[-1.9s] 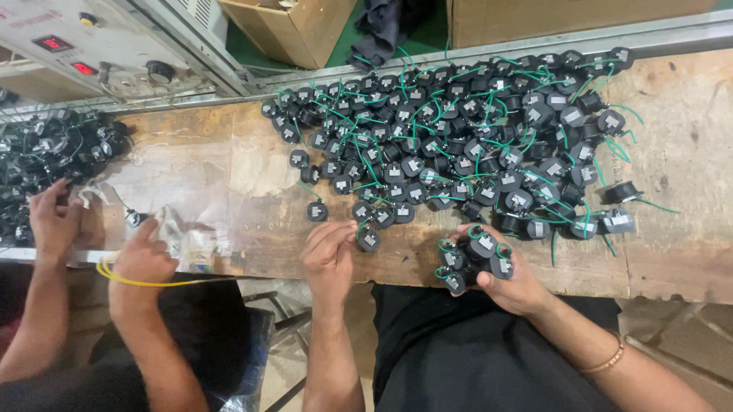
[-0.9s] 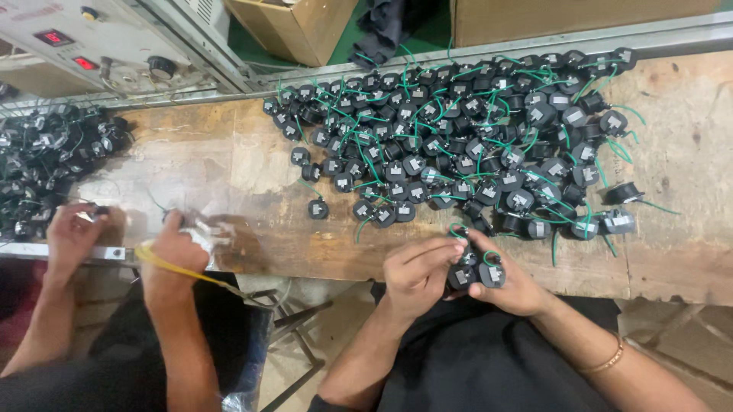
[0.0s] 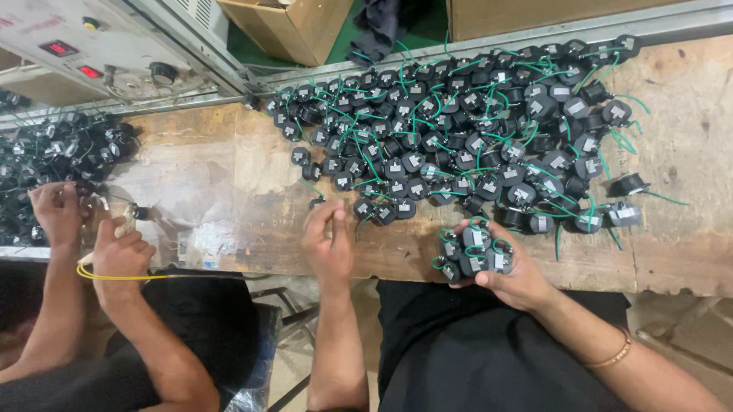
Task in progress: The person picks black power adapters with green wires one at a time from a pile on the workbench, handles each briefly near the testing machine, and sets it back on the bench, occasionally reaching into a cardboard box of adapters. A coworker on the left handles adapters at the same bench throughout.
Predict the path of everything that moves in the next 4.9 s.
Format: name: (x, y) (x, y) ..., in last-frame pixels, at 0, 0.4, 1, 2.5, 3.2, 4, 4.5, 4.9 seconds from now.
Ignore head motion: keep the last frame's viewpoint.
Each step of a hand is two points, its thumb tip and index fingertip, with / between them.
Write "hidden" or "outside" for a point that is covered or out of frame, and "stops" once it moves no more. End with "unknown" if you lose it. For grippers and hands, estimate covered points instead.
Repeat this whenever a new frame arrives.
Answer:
black adapter with green wire: (364, 208) (362, 215) (360, 221) (365, 227) (360, 220) (464, 261) (457, 272) hidden
left hand: (348, 213)/(348, 209) (361, 213)/(356, 201) (349, 219)/(349, 212) (325, 224)/(326, 223) (355, 221)/(352, 213) (467, 262)/(466, 253) (456, 266)/(429, 267) (483, 282)/(468, 276)
right hand: (478, 279)/(466, 226) (479, 283)/(467, 229) (484, 282)/(472, 228) (484, 282)/(472, 229) (482, 279)/(468, 224) (481, 281)/(463, 221) (470, 289)/(461, 225) (478, 302)/(460, 227)

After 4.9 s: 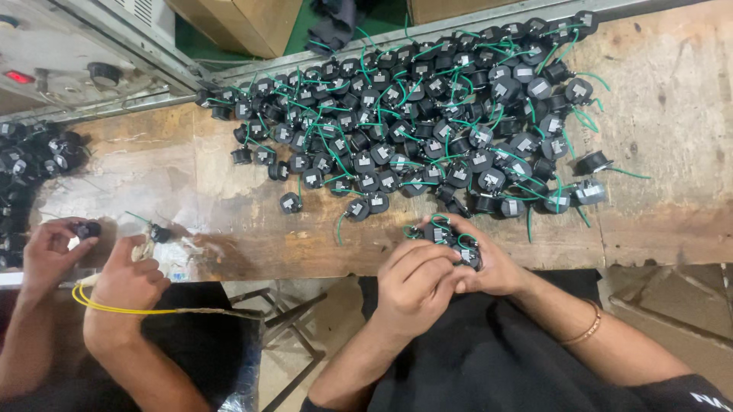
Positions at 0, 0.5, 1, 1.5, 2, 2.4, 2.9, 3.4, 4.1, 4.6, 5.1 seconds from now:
bunch of black adapters with green wires: (448, 244) (446, 253) (445, 256) (441, 249) (441, 244) (435, 226) outside hidden hidden hidden hidden
black adapter with green wire: (357, 208) (357, 208) (422, 245) (416, 239) (405, 266) (452, 236) hidden hidden hidden hidden hidden
black adapter with green wire: (290, 203) (290, 203) (290, 203) (290, 203) (290, 203) (290, 203) (290, 203) (311, 230) (429, 251) (422, 267) (435, 250)
black adapter with green wire: (312, 179) (312, 179) (312, 179) (312, 179) (312, 179) (312, 179) (312, 179) (312, 179) (312, 179) (312, 179) (343, 239)
left hand: (461, 271)/(446, 267) (328, 236)/(343, 222) (415, 230)/(407, 223) (410, 248)/(404, 239) (399, 270)/(374, 278) (462, 289)/(465, 279) (296, 220)/(257, 211) (330, 215)/(318, 203) (422, 255)/(422, 244) (335, 208)/(334, 200) (343, 228)/(342, 213)
right hand: (458, 290)/(436, 215) (475, 275)/(433, 218) (471, 272)/(435, 219) (464, 265)/(430, 212) (470, 258)/(428, 205) (470, 225)/(442, 199) outside unknown

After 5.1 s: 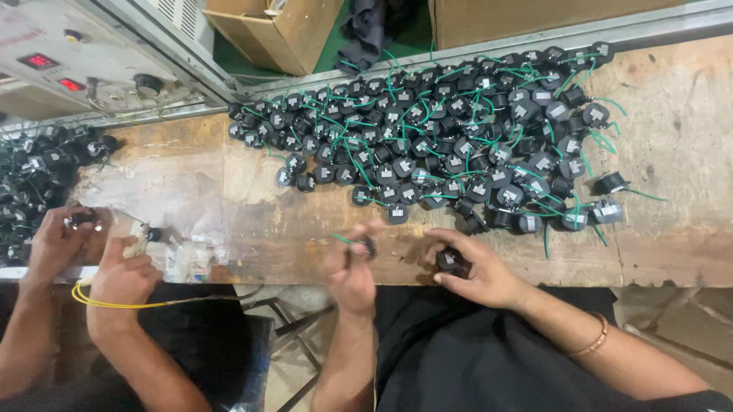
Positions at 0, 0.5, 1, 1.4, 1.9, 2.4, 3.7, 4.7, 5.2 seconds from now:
black adapter with green wire: (362, 247) (445, 264) hidden hidden hidden hidden hidden hidden hidden
black adapter with green wire: (361, 195) (361, 195) (361, 195) (331, 225) (449, 274) (457, 275) (466, 278) (481, 260) (480, 268)
black adapter with green wire: (396, 213) (396, 213) (396, 213) (396, 213) (396, 213) (396, 213) (437, 265) (460, 245) (461, 252)
black adapter with green wire: (388, 193) (388, 193) (388, 193) (388, 193) (388, 193) (388, 193) (388, 193) (443, 265) (445, 267)
left hand: (361, 237)/(360, 222) (434, 274)/(436, 264) (350, 211)/(347, 201) (348, 226)/(331, 214) (434, 262)/(437, 252) (384, 261)/(371, 251) (446, 268)/(425, 265) (430, 247)/(424, 239) (440, 258)/(412, 255)
right hand: (439, 279)/(429, 238) (437, 280)/(436, 261) (437, 275)/(435, 253) (438, 270)/(425, 259) (436, 292)/(432, 266) (432, 291)/(442, 269) (435, 293)/(433, 258) (457, 271)/(444, 235) (442, 284)/(443, 252)

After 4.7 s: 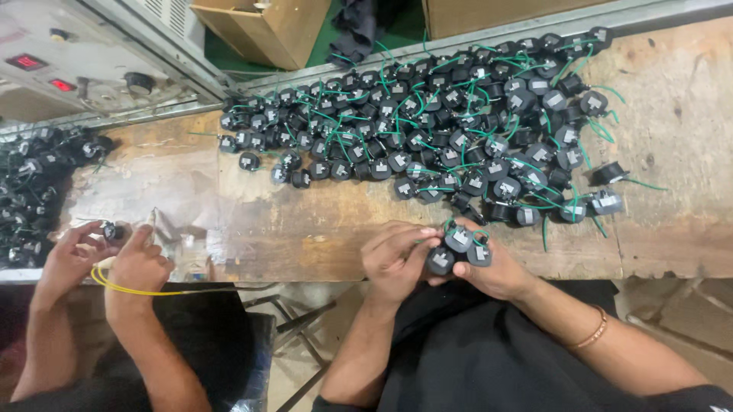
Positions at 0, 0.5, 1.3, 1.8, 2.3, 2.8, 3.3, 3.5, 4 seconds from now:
black adapter with green wire: (479, 254) (477, 262) (492, 255) (507, 239) (507, 238) (495, 249) (489, 264) (497, 256) (477, 250)
black adapter with green wire: (458, 239) (459, 247) (477, 239) (494, 224) (494, 224) (483, 231) (477, 246) (483, 237) (459, 227)
black adapter with green wire: (440, 261) (442, 262) (450, 258) (470, 240) (471, 241) (455, 234) (446, 245) (453, 244) (434, 241)
black adapter with green wire: (404, 188) (404, 188) (404, 188) (405, 215) (408, 246) (451, 258) (442, 268) (449, 269) (435, 264)
black adapter with green wire: (429, 191) (429, 191) (429, 191) (429, 191) (429, 191) (429, 191) (429, 191) (429, 191) (407, 235)
left hand: (428, 242)/(422, 234) (438, 253)/(410, 250) (431, 236)/(419, 221) (403, 228)/(395, 211) (407, 242)/(411, 215) (441, 248)/(437, 239) (439, 259)/(420, 253) (427, 234)/(412, 228) (397, 229)/(398, 227)
right hand: (455, 266)/(443, 229) (441, 279)/(442, 247) (460, 268)/(461, 233) (495, 249)/(476, 216) (490, 248)/(475, 212) (467, 262)/(467, 222) (452, 271)/(459, 237) (464, 267)/(465, 229) (452, 265)/(440, 208)

